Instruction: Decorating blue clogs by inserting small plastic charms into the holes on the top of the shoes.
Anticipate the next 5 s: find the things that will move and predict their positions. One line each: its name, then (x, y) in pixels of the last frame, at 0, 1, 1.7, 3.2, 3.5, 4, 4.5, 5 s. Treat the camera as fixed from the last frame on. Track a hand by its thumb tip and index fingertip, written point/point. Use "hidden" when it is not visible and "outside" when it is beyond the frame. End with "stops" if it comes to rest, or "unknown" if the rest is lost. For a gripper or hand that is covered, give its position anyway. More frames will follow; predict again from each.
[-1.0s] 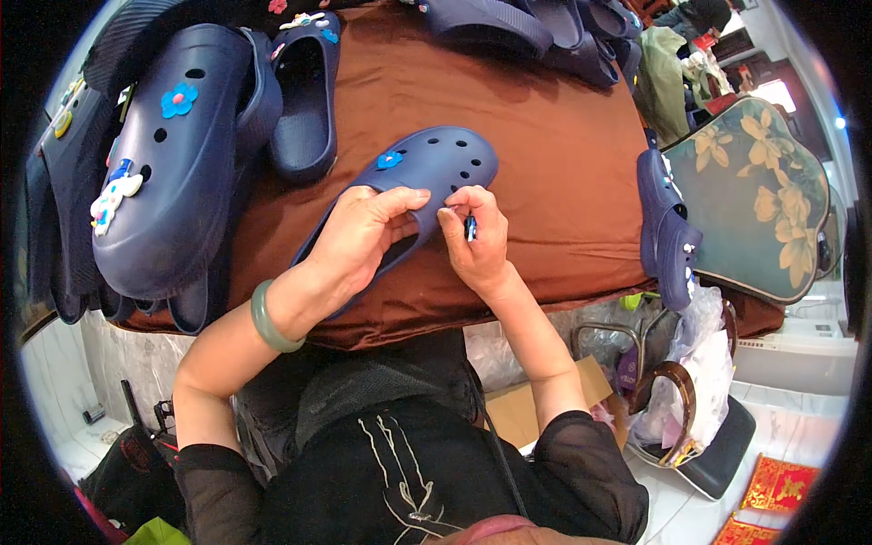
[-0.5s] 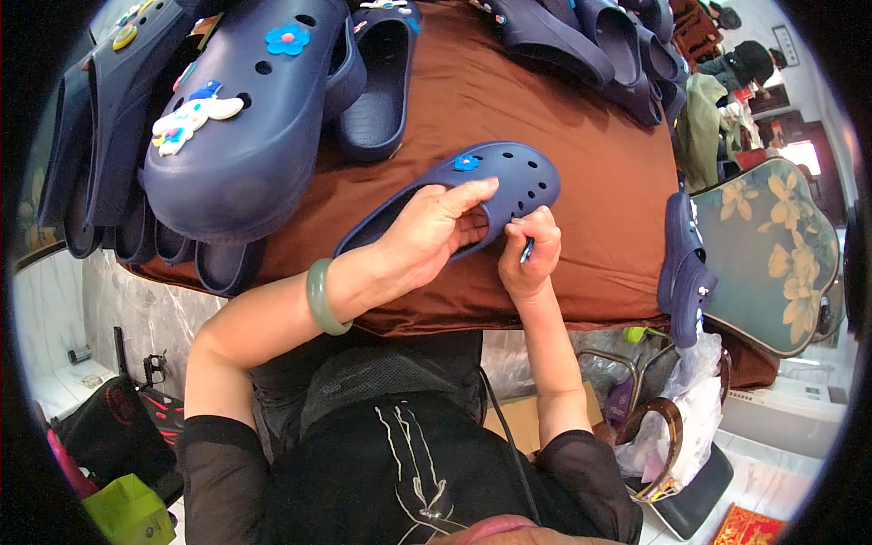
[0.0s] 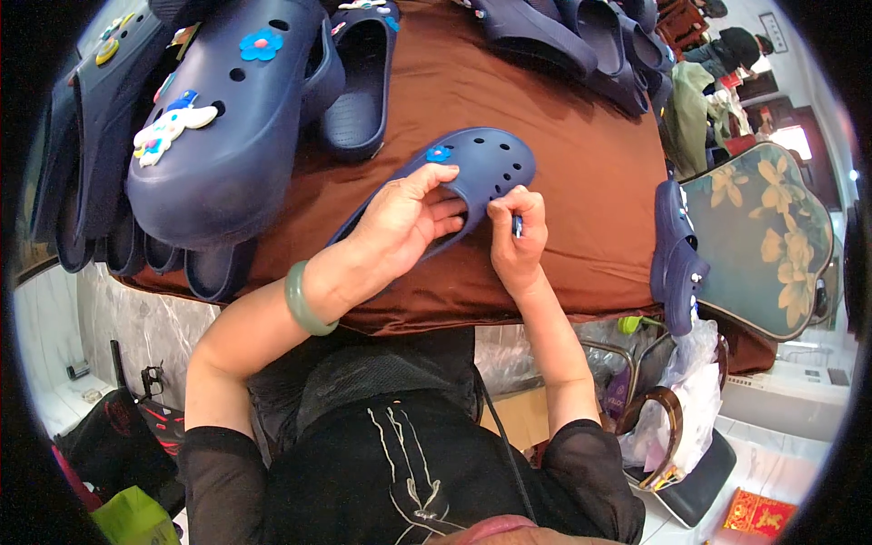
navy blue clog: (439, 195) (432, 189) (436, 222) (435, 226) (430, 232) (422, 215) (411, 209) (410, 203)
blue flower charm: (439, 154) (439, 154) (439, 154) hidden hidden (503, 134) hidden hidden
blue and white lettering charm: (518, 226) (562, 212) hidden (561, 181) stops
left hand: (450, 170)/(460, 171) (442, 146)/(448, 152) (478, 220)/(484, 202) (457, 195)/(457, 190) (474, 208)/(477, 201) (458, 184)/(468, 186) (479, 224)/(481, 212) (480, 221)/(487, 198)
right hand: (492, 201)/(501, 209) (534, 186)/(539, 189) (512, 174)/(496, 137) (449, 161)/(457, 169) (447, 166)/(455, 171) (495, 142)/(492, 131) (501, 107)/(487, 119) (535, 101)/(518, 111)

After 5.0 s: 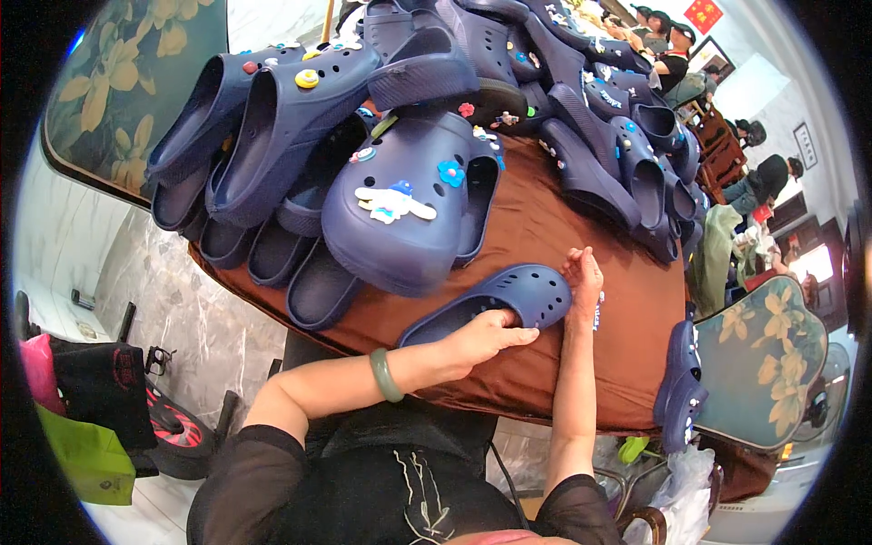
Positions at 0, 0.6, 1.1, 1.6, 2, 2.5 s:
navy blue clog: (488, 309) (501, 316) (480, 313) (473, 314) (459, 311) (466, 308)
blue and white lettering charm: (597, 317) (597, 317) (593, 307) (570, 281) (519, 281) (531, 285)
left hand: (538, 333)/(542, 319) (522, 333)/(525, 323) (498, 335)/(504, 313) (506, 338)/(509, 313) (493, 338)/(476, 340) (500, 341)/(498, 328)
right hand: (590, 248)/(576, 254) (584, 249)/(568, 258) (587, 318)/(595, 311) (573, 295)/(575, 283) (534, 306)/(533, 291) (533, 320)/(538, 304)

